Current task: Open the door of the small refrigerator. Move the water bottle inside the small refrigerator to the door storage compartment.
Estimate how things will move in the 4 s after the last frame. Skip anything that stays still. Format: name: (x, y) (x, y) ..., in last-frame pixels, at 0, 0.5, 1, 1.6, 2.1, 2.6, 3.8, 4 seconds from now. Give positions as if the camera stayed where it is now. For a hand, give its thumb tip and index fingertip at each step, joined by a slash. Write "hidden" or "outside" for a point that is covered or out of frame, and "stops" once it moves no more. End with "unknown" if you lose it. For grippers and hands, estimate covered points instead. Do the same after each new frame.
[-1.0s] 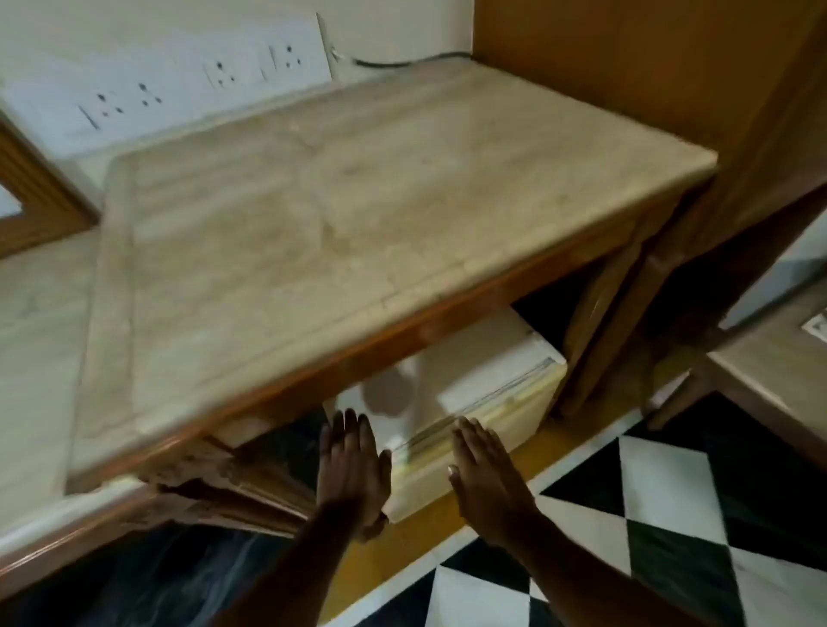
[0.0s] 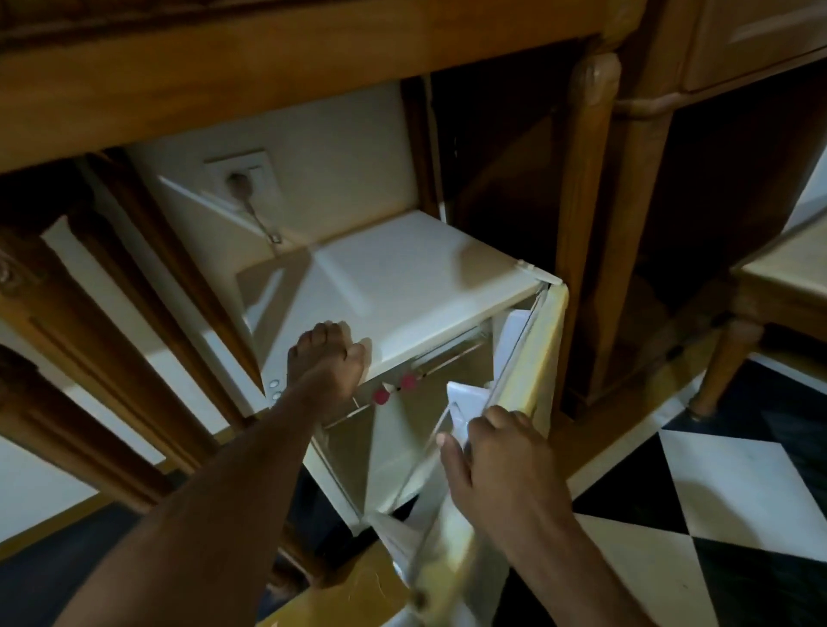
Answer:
small refrigerator door: (488, 452) (662, 489) (724, 458) (699, 446) stops
water bottle with pink cap: hidden (551, 461) (551, 461) (598, 457) (568, 413) (557, 414) stops
water bottle with pink cap: (401, 376) (401, 376) (401, 376) (401, 376) (401, 376) (399, 373) (589, 420) (586, 436)
left hand: (362, 345)/(340, 342) (381, 337)/(345, 323) (378, 333)/(355, 339) (382, 328)/(354, 328) (386, 325)/(354, 314) stops
right hand: (446, 444)/(476, 457) (597, 486)/(679, 444) (698, 437)/(761, 414) (628, 489)/(643, 488) (566, 408)/(593, 385) (391, 376)/(399, 389) (541, 422)/(572, 398) (374, 400)/(396, 389)

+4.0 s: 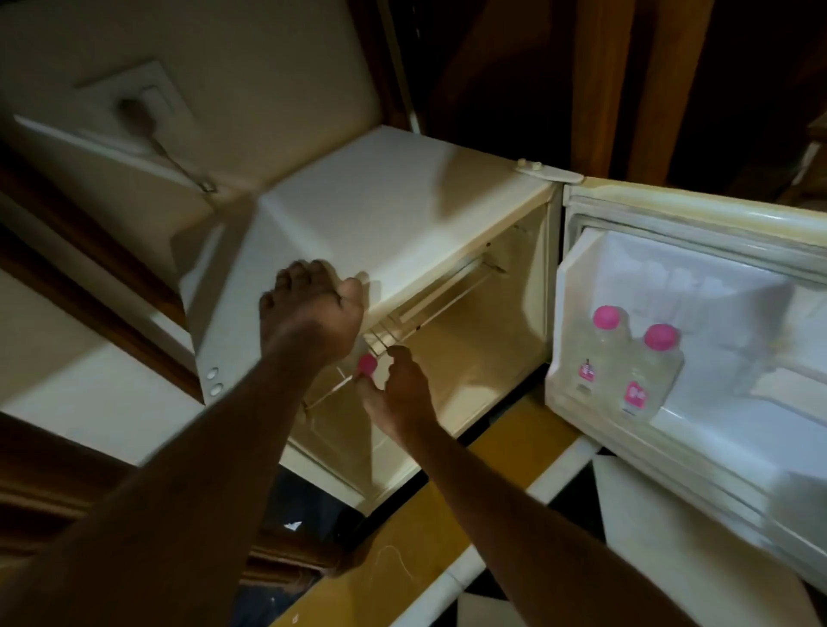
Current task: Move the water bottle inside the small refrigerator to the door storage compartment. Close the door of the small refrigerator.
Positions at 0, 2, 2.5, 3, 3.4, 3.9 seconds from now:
small refrigerator door: (708, 365) (708, 365) outside hidden (436, 496) (408, 406)
water bottle with pink cap: (359, 357) (695, 403) (620, 446) hidden hidden hidden
left hand: (350, 273)/(313, 263) (346, 269)/(311, 287) (342, 279)/(319, 292) (344, 279)/(309, 281) (348, 278)/(312, 272) (334, 278)/(315, 263)
right hand: (355, 372)/(382, 353) (690, 427)/(722, 407) (580, 483)/(647, 448) (419, 515)/(409, 440) (383, 327)/(395, 282) (348, 292)/(363, 289)

